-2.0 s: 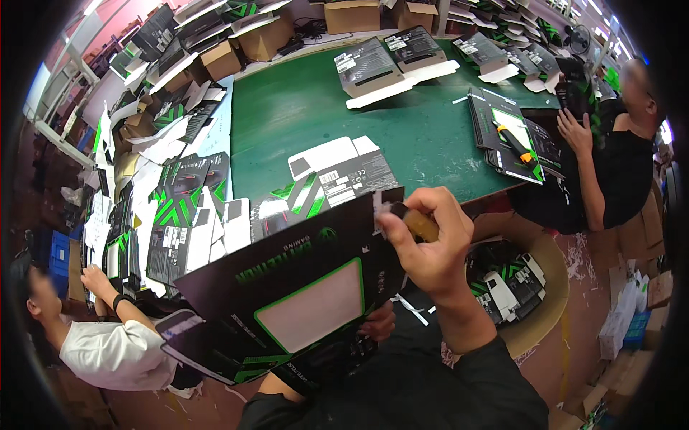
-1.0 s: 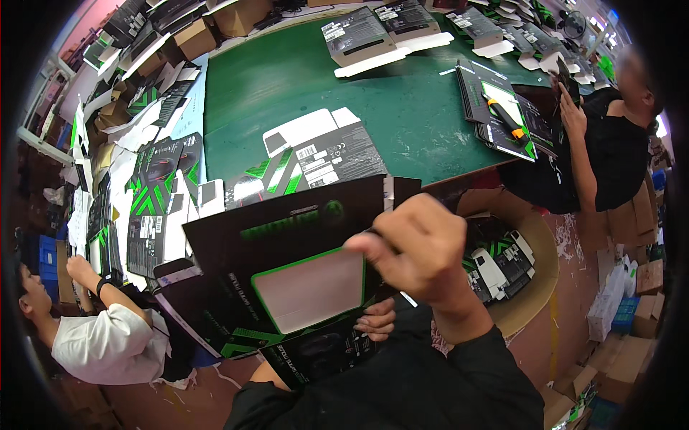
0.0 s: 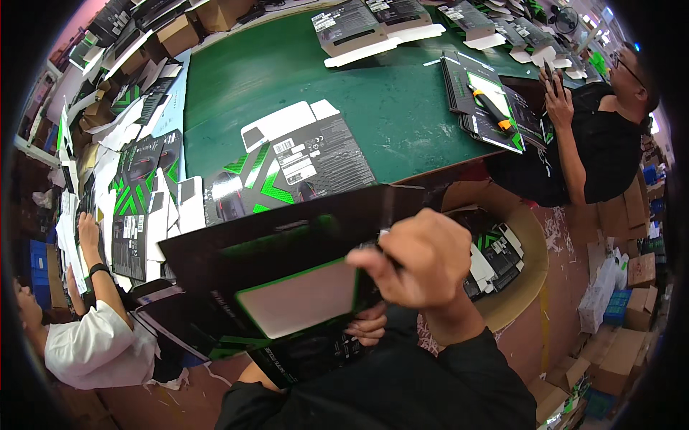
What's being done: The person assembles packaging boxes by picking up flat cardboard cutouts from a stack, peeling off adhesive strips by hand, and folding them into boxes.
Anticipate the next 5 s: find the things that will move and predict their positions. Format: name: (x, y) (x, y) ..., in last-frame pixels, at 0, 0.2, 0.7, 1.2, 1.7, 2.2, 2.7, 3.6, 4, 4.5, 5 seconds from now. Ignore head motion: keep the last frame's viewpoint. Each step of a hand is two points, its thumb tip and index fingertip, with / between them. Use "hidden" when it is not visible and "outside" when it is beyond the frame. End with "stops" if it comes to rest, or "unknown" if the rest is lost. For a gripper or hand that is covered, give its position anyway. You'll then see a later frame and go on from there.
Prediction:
black and green cardboard mouse box: (266, 267) (261, 262) (257, 266) (261, 268) (208, 272) (189, 256) (310, 267) (285, 272) (306, 278) (322, 287) (345, 309)
small yellow-handled blade tool: (393, 264) (383, 284) (413, 232) (427, 238) (438, 243) (438, 233) (435, 245) (428, 269) (414, 268) (400, 266) (403, 274)
right hand: (354, 250)/(388, 239) (366, 287)/(394, 278) (389, 216)/(403, 215) (370, 257)/(399, 249) (407, 233)/(433, 234) (404, 248)/(430, 219) (392, 257)/(410, 197) (390, 303)/(393, 243) (384, 330)/(349, 288) (361, 292)/(377, 232) (380, 275)/(382, 273)

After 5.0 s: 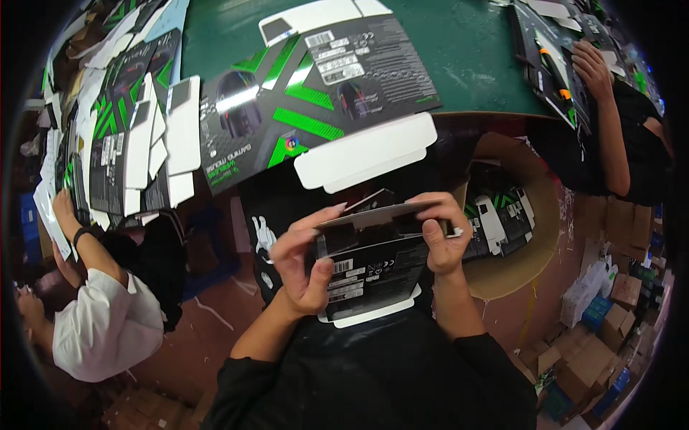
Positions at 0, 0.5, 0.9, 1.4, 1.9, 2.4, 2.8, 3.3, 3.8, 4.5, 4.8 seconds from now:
black and green cardboard mouse box: (371, 258) (365, 265) (361, 267) (364, 272) (360, 264) outside outside stops
black and green cardboard mouse box: (321, 99) (321, 99) (321, 99) (321, 99) (321, 99) (321, 99) (325, 99) (352, 184) (340, 275) (336, 270) (326, 271)
small yellow-handled blade tool: (448, 227) (443, 243) (442, 242) (446, 260) (446, 257) (517, 236) (482, 224) hidden hidden hidden hidden
left hand: (327, 264)/(311, 226) (331, 272)/(318, 251) (319, 274)/(330, 258) (341, 287)/(335, 268) (337, 284)/(313, 248) outside (290, 95)/(253, 63) (341, 162)/(301, 130) (355, 247)/(333, 208) (349, 208)/(344, 176) (333, 225)/(334, 198)
right hand: (423, 223)/(421, 219) (419, 258)/(408, 224) (406, 241)/(406, 231) (423, 273)/(406, 250) (411, 263)/(408, 246) (539, 226)/(515, 196) (522, 206)/(464, 201) (450, 198)/(480, 188) (426, 238)/(474, 238) (427, 171)/(470, 153) (405, 223)/(440, 205)

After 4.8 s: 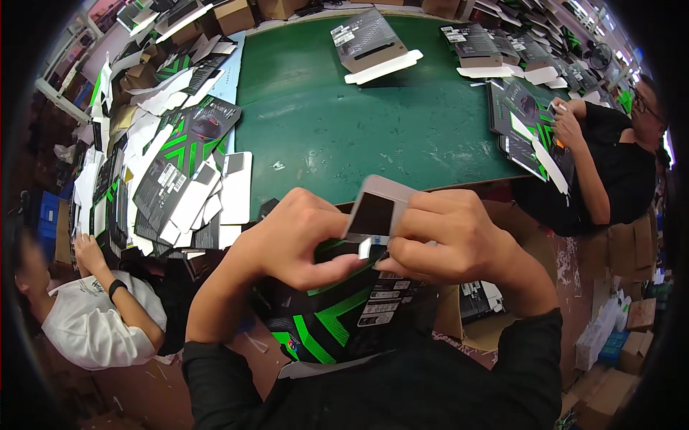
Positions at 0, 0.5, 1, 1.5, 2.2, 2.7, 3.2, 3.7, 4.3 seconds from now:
black and green cardboard mouse box: (342, 296) (349, 294) (279, 235) (317, 260) (338, 283) (329, 279) (327, 311) (307, 254) (307, 259)
small yellow-handled blade tool: hidden hidden (417, 186) (442, 196) (465, 211) (479, 221) (468, 230) (459, 237) (455, 236)
left hand: (348, 263)/(349, 247) (358, 263)/(358, 245) (347, 248)/(347, 260) (367, 255)/(367, 287) (383, 271)/(391, 293) (372, 273)/(392, 289) (361, 286)/(362, 301) (357, 296)/(354, 297) (358, 298)/(354, 303)
right hand: (393, 260)/(412, 244) (400, 245)/(411, 244) (416, 184)/(424, 182) (399, 189)/(430, 185) (421, 265)/(428, 259) (440, 224)/(474, 213) (447, 287)/(486, 272) (432, 223)/(447, 223) (429, 223)/(444, 221)

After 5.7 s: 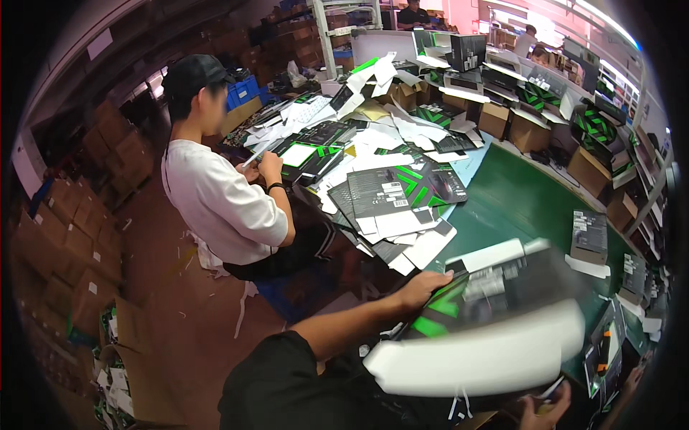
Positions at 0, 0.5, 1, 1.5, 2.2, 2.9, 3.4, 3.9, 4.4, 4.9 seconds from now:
black and green cardboard mouse box: (484, 317) (444, 368) (461, 364) (450, 342) (428, 369) (413, 369) (409, 370) (408, 369) (407, 369) (429, 343)
small yellow-handled blade tool: (547, 403) (537, 408) (522, 415) hidden hidden (482, 367) (475, 369) (467, 373) (470, 369) (500, 400)
left hand: (452, 273)/(446, 297) (483, 350)/(492, 309) (444, 368)/(462, 332) (461, 343)/(470, 326) (439, 359)/(452, 331) (435, 327)/(439, 320) (425, 335)/(429, 333) (421, 343)/(424, 335) (423, 343)/(424, 334) (436, 342)/(438, 278)
right hand: (532, 395)/(564, 381) (484, 377)/(510, 371) (522, 382)/(542, 385) (485, 385)/(496, 360) (459, 376)/(470, 371) (466, 355)/(474, 352) (463, 355)/(461, 353) (448, 363)/(454, 356) (454, 357)/(460, 351) (496, 390)/(502, 375)

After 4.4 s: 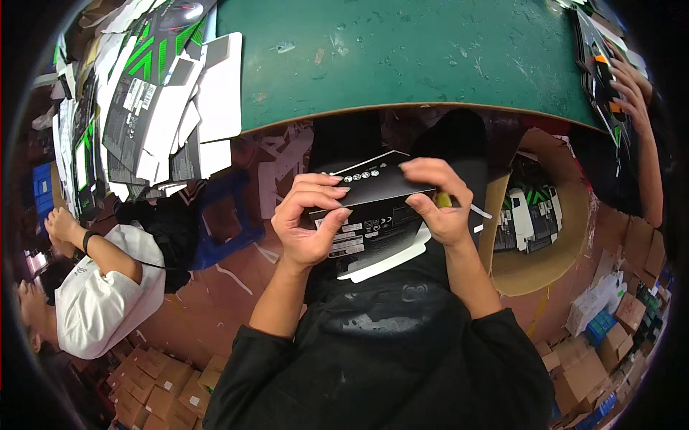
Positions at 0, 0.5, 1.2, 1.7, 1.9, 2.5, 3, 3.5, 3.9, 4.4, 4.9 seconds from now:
black and green cardboard mouse box: (371, 215) (358, 193) outside stops
black and green cardboard mouse box: (151, 81) (151, 81) (151, 81) (153, 88) (150, 97) (177, 131) (279, 91) (388, 30) (393, 25) (424, 49) (534, 99)
stack of flat box cutouts: (164, 99) (164, 99) (164, 99) (173, 96) (166, 104) (180, 139) (270, 100) (370, 25) (420, 35) (454, 20) (454, 20)
small yellow-handled blade tool: (445, 200) (520, 233) (453, 136) hidden hidden hidden hidden hidden hidden hidden hidden
left hand: (348, 211)/(337, 204) (356, 232)/(259, 147) (131, 171)/(107, 205) (150, 173)/(149, 174) (143, 181)/(147, 172) (219, 198)/(204, 193) (360, 167)/(396, 144) (379, 197)/(384, 171) (276, 71)/(232, 52) (392, 48)/outside (442, 62)/outside
right hand: (406, 199)/(408, 180) (505, 224)/(501, 191) (426, 134)/(423, 126) (216, 15)/outside (226, 32)/outside (150, 66)/(159, 36) (208, 92)/(204, 56) (517, 79)/(531, 86) (454, 50)/(504, 29) (484, 66)/(509, 34) (585, 126)/(592, 111)

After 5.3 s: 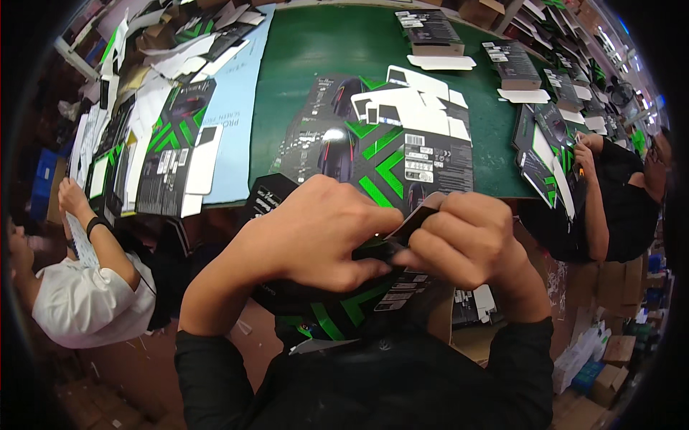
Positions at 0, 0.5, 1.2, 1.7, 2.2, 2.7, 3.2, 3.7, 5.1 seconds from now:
black and green cardboard mouse box: (344, 285) (281, 263) (308, 276) (292, 263) (296, 269) (282, 280) (330, 266) (356, 245) (373, 297)
small yellow-handled blade tool: hidden hidden (453, 207) (458, 224) hidden hidden hidden hidden hidden
left hand: (374, 269)/(370, 236) (262, 228)/(275, 246) (355, 254)/(361, 282) (357, 266)/(362, 293) (351, 264)/(355, 289) (221, 205)/(238, 220) (252, 206)/(239, 226) (314, 398)/(212, 287) (338, 311)/(319, 264)
right hand: (410, 246)/(428, 240) (514, 233)/(523, 232) (400, 196)/(444, 185) (424, 212)/(449, 213) (406, 223)/(438, 215) (410, 308)/(438, 230) (465, 231)/(488, 187) (387, 276)/(433, 259) (416, 316)/(413, 279)

